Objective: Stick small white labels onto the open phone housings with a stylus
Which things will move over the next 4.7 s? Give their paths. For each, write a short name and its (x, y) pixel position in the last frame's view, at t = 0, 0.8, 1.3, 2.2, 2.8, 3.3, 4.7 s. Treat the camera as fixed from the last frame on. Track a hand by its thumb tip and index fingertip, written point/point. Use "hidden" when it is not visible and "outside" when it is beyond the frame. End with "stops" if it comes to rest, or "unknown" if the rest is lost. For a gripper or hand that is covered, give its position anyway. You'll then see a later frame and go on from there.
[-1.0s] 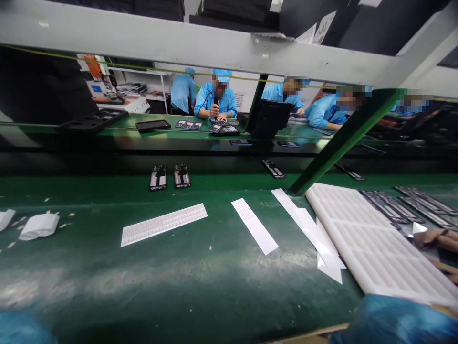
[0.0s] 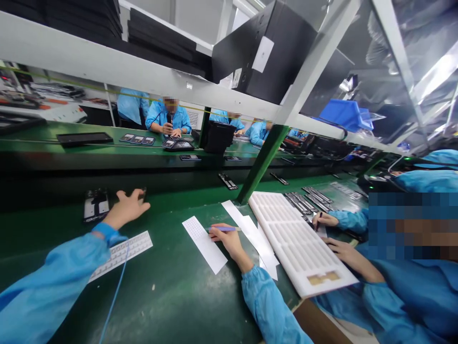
purple tweezer-like stylus: (225, 229) (224, 228) (224, 229) (226, 228) (193, 251) (185, 255) (112, 256)
open black phone housing: (136, 199) (163, 283) stops
left hand: (148, 205)/(140, 196) (208, 260)/(209, 240) (206, 261)/(207, 242) (209, 262)/(208, 241) (158, 278)/(157, 266) (159, 277)/(158, 263) (64, 288)/(79, 273)
right hand: (212, 228)/(212, 227) (210, 230)/(210, 233) (209, 230)/(210, 232) (211, 228)/(211, 230) (171, 246)/(174, 249) (164, 251)/(167, 256) (84, 268)/(92, 270)

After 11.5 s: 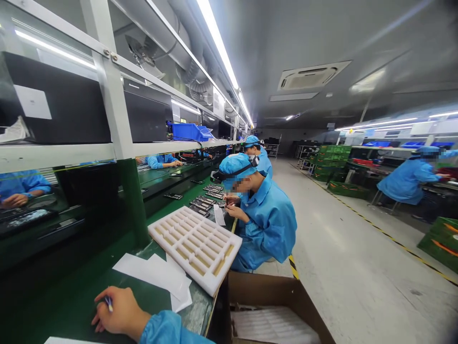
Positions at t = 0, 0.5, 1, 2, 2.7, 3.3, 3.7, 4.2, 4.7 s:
purple tweezer-like stylus: hidden outside outside (81, 343) outside outside outside outside hidden
short white label sheet: (68, 341) outside outside outside stops

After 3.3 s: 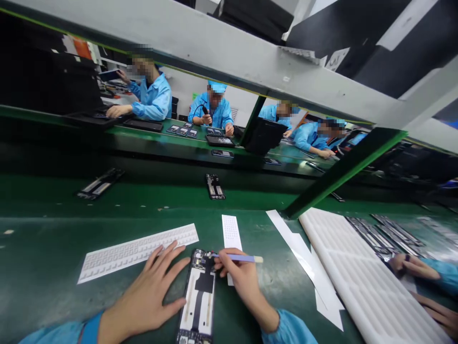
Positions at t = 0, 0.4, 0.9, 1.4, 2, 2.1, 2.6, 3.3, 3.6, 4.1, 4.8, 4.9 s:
purple tweezer-like stylus: (238, 257) (227, 263) (225, 265) (188, 253) (160, 239) (160, 238) (215, 276) outside outside outside outside outside
left hand: (183, 295)/(192, 262) (189, 297)/(197, 260) (190, 295)/(199, 259) (122, 263)/(128, 244) (123, 265)/(137, 249) (122, 265)/(138, 248) (129, 299)/(148, 291) outside outside outside outside outside
right hand: (220, 253)/(218, 255) (209, 259)/(211, 262) (207, 261)/(208, 267) (166, 253)/(168, 257) (139, 247)/(144, 247) (136, 246)/(144, 246) (192, 274)/(190, 273) outside (213, 343)/outside (218, 335)/(214, 321) outside outside

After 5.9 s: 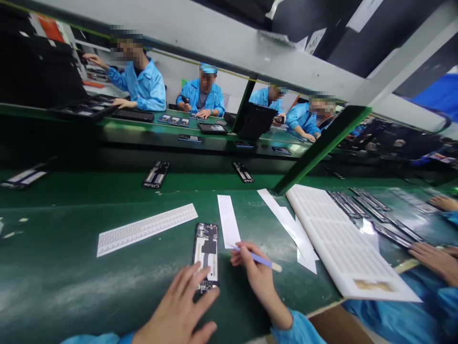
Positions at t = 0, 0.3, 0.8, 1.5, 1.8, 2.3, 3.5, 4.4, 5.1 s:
purple tweezer-like stylus: (258, 258) (243, 219) (255, 212) (259, 214) (258, 215) (259, 215) (243, 222) (222, 228) (180, 223)
open black phone housing: (206, 256) (204, 231) (206, 171) (220, 172) stops
open black phone housing: (156, 174) (156, 174) (156, 174) (173, 191) (200, 244) (203, 251) stops
left hand: (205, 312)/(217, 288) (216, 260)/(217, 257) (205, 180)/(203, 171) (187, 190)/(190, 182) (216, 248)/(223, 233) (235, 229)/(239, 218) (195, 231)/(196, 217) (194, 240)/(198, 224) (122, 223)/(132, 214)
right hand: (240, 244)/(235, 244) (239, 212)/(231, 211) (251, 205)/(242, 205) (248, 211)/(247, 210) (248, 211)/(247, 212) (248, 211)/(247, 212) (232, 217)/(230, 219) (207, 226)/(207, 229) (158, 227)/(163, 228)

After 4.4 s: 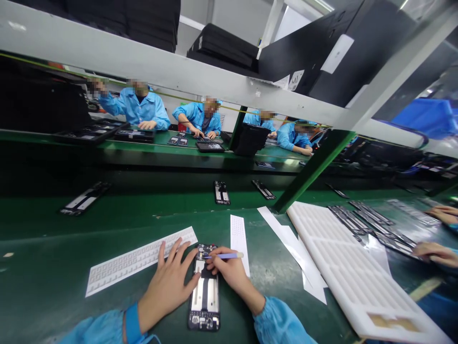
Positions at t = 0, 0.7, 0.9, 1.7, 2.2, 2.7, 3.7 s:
purple tweezer-like stylus: (225, 256) (179, 253) (156, 250) (159, 248) (160, 247) (160, 246) (241, 329)
left hand: (194, 272)/(199, 252) (117, 255)/(128, 244) (126, 261)/(136, 245) (124, 261)/(135, 247) (123, 261)/(134, 247) (123, 261)/(134, 247) (191, 338)/(202, 321)
right hand: (208, 255)/(208, 257) (156, 260)/(161, 259) (137, 257)/(141, 256) (136, 255)/(144, 255) (138, 254)/(144, 254) (137, 254)/(144, 254) (219, 322)/(215, 322)

